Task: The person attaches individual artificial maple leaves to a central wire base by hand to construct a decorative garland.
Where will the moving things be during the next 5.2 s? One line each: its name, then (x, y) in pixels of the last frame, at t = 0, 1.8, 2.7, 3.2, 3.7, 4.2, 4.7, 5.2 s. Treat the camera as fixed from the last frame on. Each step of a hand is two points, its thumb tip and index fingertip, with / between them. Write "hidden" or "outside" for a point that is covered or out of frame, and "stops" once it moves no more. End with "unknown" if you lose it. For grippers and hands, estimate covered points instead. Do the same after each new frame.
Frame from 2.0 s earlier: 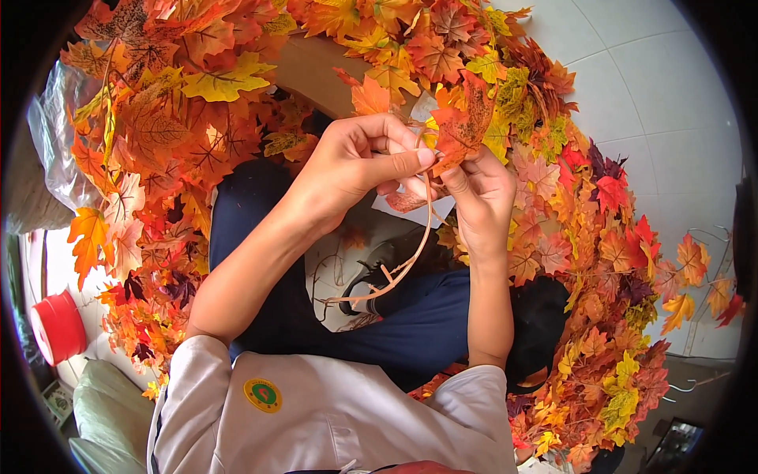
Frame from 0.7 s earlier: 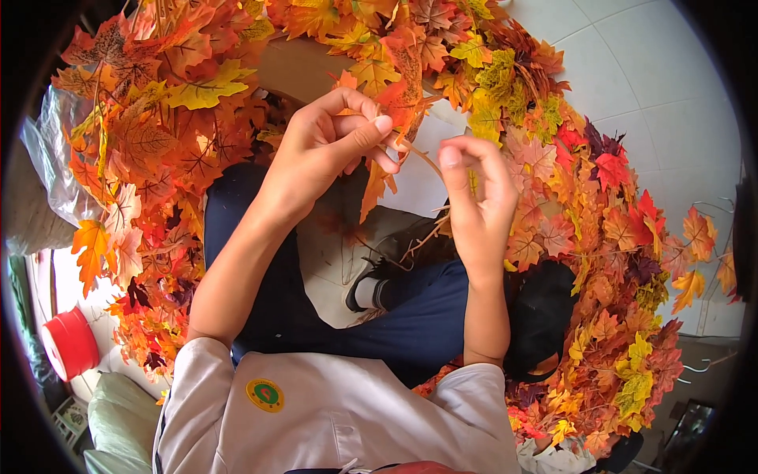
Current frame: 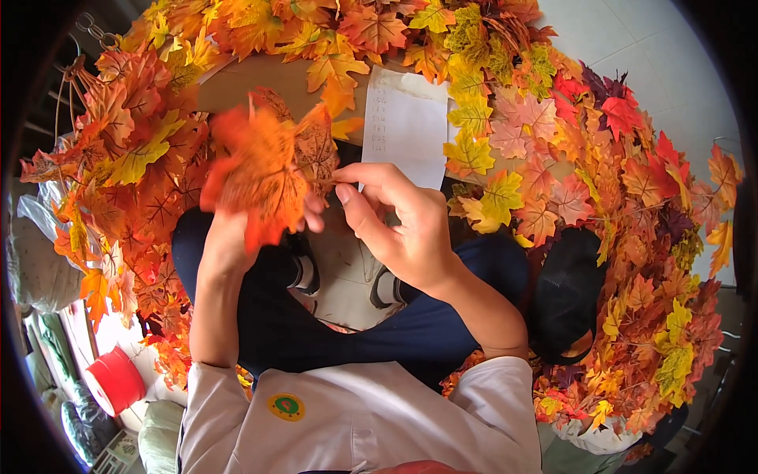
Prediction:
brown wire garland stem with leaves: (326, 181) (308, 132) (385, 148) (403, 171) (406, 183) (407, 190) (392, 206) (370, 183)
speckled orange maple leaf sprig: (272, 166) (259, 101) (297, 97) (331, 90) (361, 90) (372, 90) (369, 107) (324, 96)
purple and red maple leaf sprig: (616, 103) (614, 98) (363, 181) (434, 164) (420, 164) (427, 168) (403, 164) (352, 138)
left hand: (292, 188)/(305, 182) (283, 101)/(301, 106) (356, 110)/(374, 105) (376, 120)/(396, 131) (387, 144)/(403, 158) (386, 151)/(398, 166) (382, 177)/(390, 189) (356, 148)/(368, 166)
right hand: (344, 197)/(340, 183) (619, 111)/(628, 107) (406, 134)/(404, 110) (427, 144)/(427, 124) (434, 140)/(418, 136) (425, 148)/(419, 149) (399, 174)/(397, 173) (424, 137)/(441, 128)

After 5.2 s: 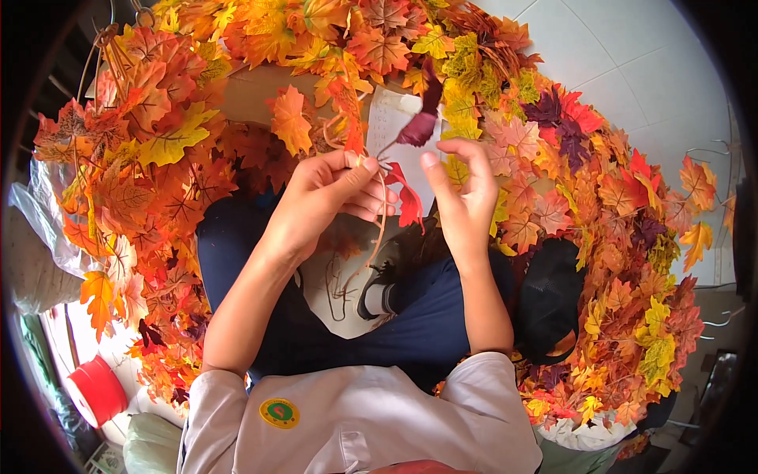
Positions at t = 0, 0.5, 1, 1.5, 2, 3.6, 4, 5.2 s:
brown wire garland stem with leaves: (384, 196) (354, 171) (361, 188) (376, 202) (359, 186) (369, 159) (413, 188) (422, 195)
speckled orange maple leaf sprig: (347, 113) (256, 98) (310, 90) (312, 85) (326, 75) (304, 90) (347, 98) (364, 109)
purple and red maple leaf sprig: (411, 154) (351, 99) (381, 147) (391, 159) (382, 162) (384, 144) (420, 157) (419, 148)
speckled yellow maple leaf sprig: hidden hidden hidden hidden hidden (568, 126) (513, 182) (482, 140)
left hand: (374, 162)/(382, 180) (328, 134)/(339, 126) (352, 159)/(354, 157) (359, 189)/(367, 184) (357, 170)/(361, 171) (365, 131)/(370, 145) (412, 151)/(420, 163) (421, 165)/(425, 181)
right hand: (430, 156)/(444, 149) (359, 206)/(365, 194) (370, 222)/(355, 247) (393, 244)/(384, 274) (369, 238)/(349, 248) (535, 92)/(544, 78) (452, 167)/(456, 154) (437, 170)/(440, 164)

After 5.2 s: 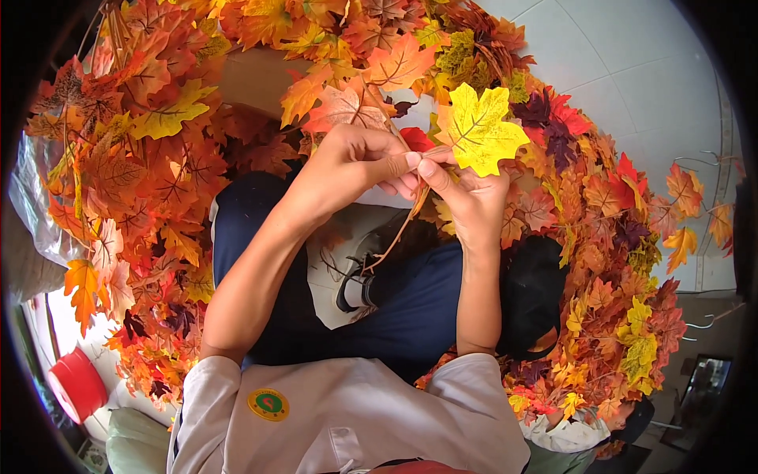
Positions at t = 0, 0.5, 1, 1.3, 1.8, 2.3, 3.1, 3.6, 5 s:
brown wire garland stem with leaves: (415, 184) (413, 182) (392, 148) (374, 144) (370, 155) (391, 162) (372, 130) (366, 123) (399, 146)
speckled orange maple leaf sprig: (361, 95) (343, 90) (270, 99) (262, 107) (245, 113) (259, 129) (263, 132) (237, 141) (259, 140)
purple and red maple leaf sprig: (415, 136) (409, 135) (351, 91) (337, 100) (314, 105) (320, 145) (308, 140) (279, 122) (302, 114)
speckled yellow maple leaf sprig: (477, 133) (460, 104) (353, 48) (332, 47) (316, 49) (335, 84) (339, 59) (256, 49) (284, 55)
speckled salmon-orange maple leaf sprig: hidden hidden hidden (382, 30) (382, 30) (382, 30) (376, 22) (457, 19) (437, 122)
left hand: (416, 154)/(418, 170) (412, 182)/(421, 161) (373, 129)/(380, 119) (380, 158)/(385, 160) (360, 153)/(366, 158) (392, 161)/(403, 168) (404, 163)/(410, 176) (363, 125)/(374, 133) (400, 148)/(404, 152)
right hand: (431, 159)/(433, 154) (461, 146)/(479, 144) (399, 171)/(399, 169) (394, 174)/(402, 171) (384, 166)/(391, 154) (501, 107)/(499, 105) (395, 15)/(400, 20) (467, 56)/(469, 39) (428, 147)/(430, 137)

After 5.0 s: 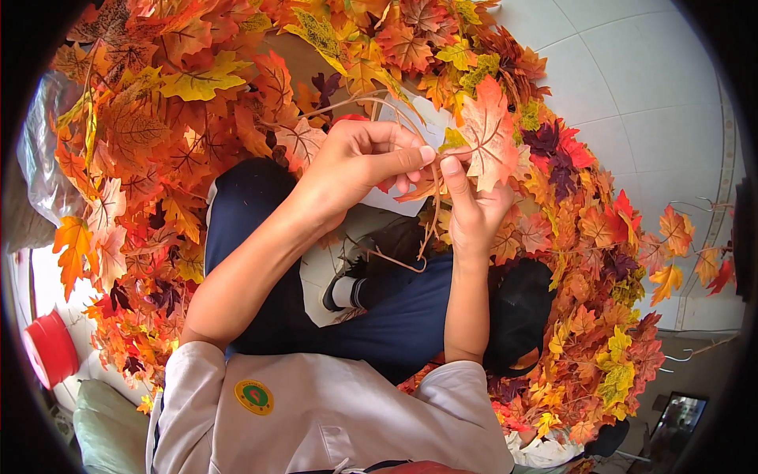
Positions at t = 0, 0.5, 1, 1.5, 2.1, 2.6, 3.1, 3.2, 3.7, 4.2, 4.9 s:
brown wire garland stem with leaves: (426, 154) (422, 164) (425, 158) (419, 172) (421, 165) (400, 156) (382, 129) (379, 132) (372, 147) (375, 123) (395, 138)
purple and red maple leaf sprig: (338, 107) (347, 108) (333, 140) (330, 123) hidden hidden hidden hidden hidden hidden hidden
speckled yellow maple leaf sprig: (332, 45) (344, 49) (313, 42) (290, 42) (303, 108) (259, 112) (233, 112) (231, 110) (238, 116) (234, 105) (265, 102)
speckled salmon-orange maple leaf sprig: (483, 140) (463, 153) (441, 113) (419, 120) (420, 144) (372, 102) (331, 72) (324, 66) (338, 75) (349, 56) (364, 71)
purple and red maple leaf sprig: hidden hidden hidden (558, 146) (558, 146) (558, 146) (558, 146) (558, 146) (558, 146) (560, 141) (509, 158)
left hand: (428, 156)/(429, 161) (426, 167)/(421, 180) (408, 118)/(412, 137) (388, 120)/(406, 122) (423, 164)/(415, 169) (382, 118)/(378, 124) (351, 90)/(353, 89) (336, 82)/(344, 86) (344, 98)/(351, 100) (342, 86)/(354, 91) (381, 102)/(384, 113)
right hand: (451, 160)/(454, 151) (441, 174)/(447, 162) (469, 165)/(483, 160) (431, 175)/(418, 173) (429, 181)/(440, 163) (497, 155)/(497, 149) (492, 158)/(494, 142) (501, 160)/(502, 146) (569, 164)/(574, 157) (558, 146)/(561, 147) (512, 142)/(510, 124)

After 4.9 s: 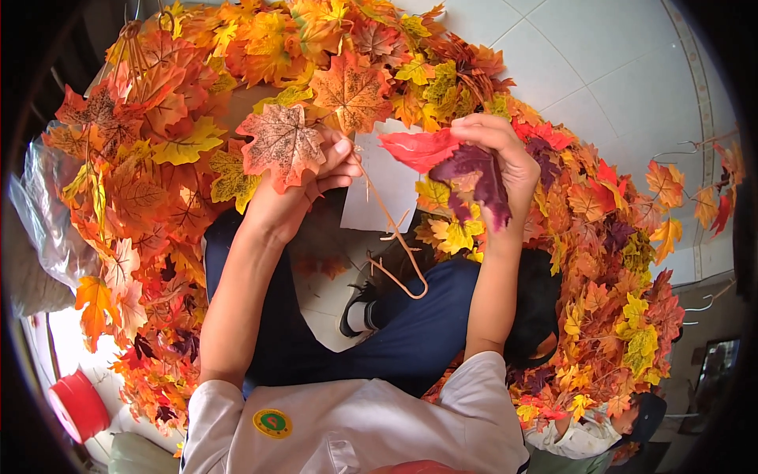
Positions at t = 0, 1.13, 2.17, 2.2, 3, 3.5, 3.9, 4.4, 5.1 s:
brown wire garland stem with leaves: (361, 168) (402, 187) (404, 184) (403, 184) (405, 208) (388, 183) (375, 184) (378, 166) (385, 171)
speckled yellow maple leaf sprig: (243, 160) (281, 164) (280, 162) (279, 163) (282, 164) (265, 155) (257, 154) (271, 149) (271, 148)
speckled salmon-orange maple leaf sprig: (310, 122) (357, 143) (358, 145) (356, 145) (356, 148) (326, 105) (310, 103) (320, 100) (323, 102)
purple and red maple leaf sprig: (456, 164) (448, 207) (447, 188) (445, 187) (440, 180) (401, 158) (392, 146) (397, 148) (400, 154)
left hand: (342, 139)/(348, 147) (391, 162)/(396, 171) (389, 160)/(392, 168) (389, 160)/(392, 168) (402, 200)/(402, 199) (381, 165)/(382, 163) (370, 161)/(373, 161) (369, 151)/(370, 159) (371, 153)/(378, 163)
right hand: (467, 145)/(461, 130) (412, 179)/(411, 168) (414, 169)/(419, 165) (414, 170)/(419, 165) (400, 175)/(401, 167) (389, 215)/(399, 209) (384, 210)/(386, 200) (506, 182)/(511, 190) (513, 167)/(519, 152)

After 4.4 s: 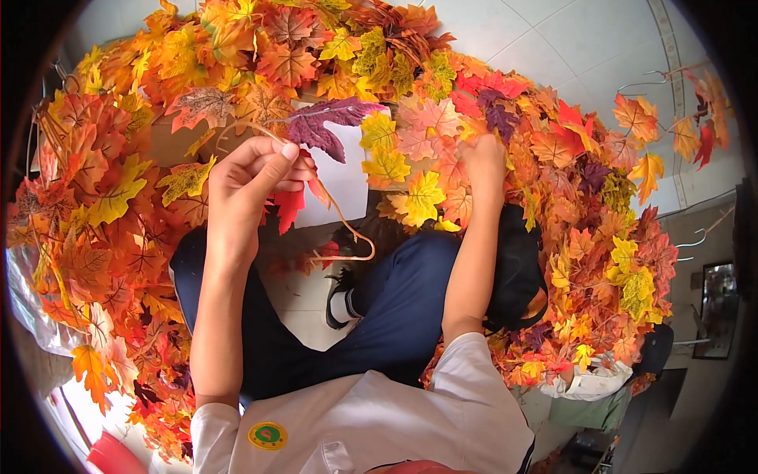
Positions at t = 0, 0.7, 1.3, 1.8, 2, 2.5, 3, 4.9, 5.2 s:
brown wire garland stem with leaves: (302, 160) (311, 163) (323, 183) (325, 187) (331, 189) (328, 195) (342, 202) (277, 143) (306, 152)
speckled salmon-orange maple leaf sprig: (225, 109) (230, 110) (262, 106) (258, 117) (256, 118) (256, 122) (264, 119) hidden hidden
purple and red maple leaf sprig: (317, 136) (322, 141) (346, 143) (342, 157) (342, 137) (346, 146) (341, 116) hidden hidden
orange maple leaf sprig: (471, 154) (467, 146) (387, 197) (391, 183) (393, 151) (379, 155) (361, 136) (229, 103) (248, 120)
left hand: (288, 147)/(293, 155) (291, 148)/(303, 156) (312, 163)/(325, 166) (326, 182)/(334, 193) (321, 171)/(331, 187) (320, 186)/(329, 190) (340, 200)/(340, 176) (254, 127)/(277, 141) (288, 134)/(301, 145)
right hand: (461, 140)/(468, 147) (458, 125)/(462, 107) (346, 181)/(347, 167) (349, 189)/(351, 172) (348, 180)/(348, 164) (347, 184)/(347, 169) (345, 162)/(358, 137) (294, 125)/(281, 106) (323, 150)/(313, 132)

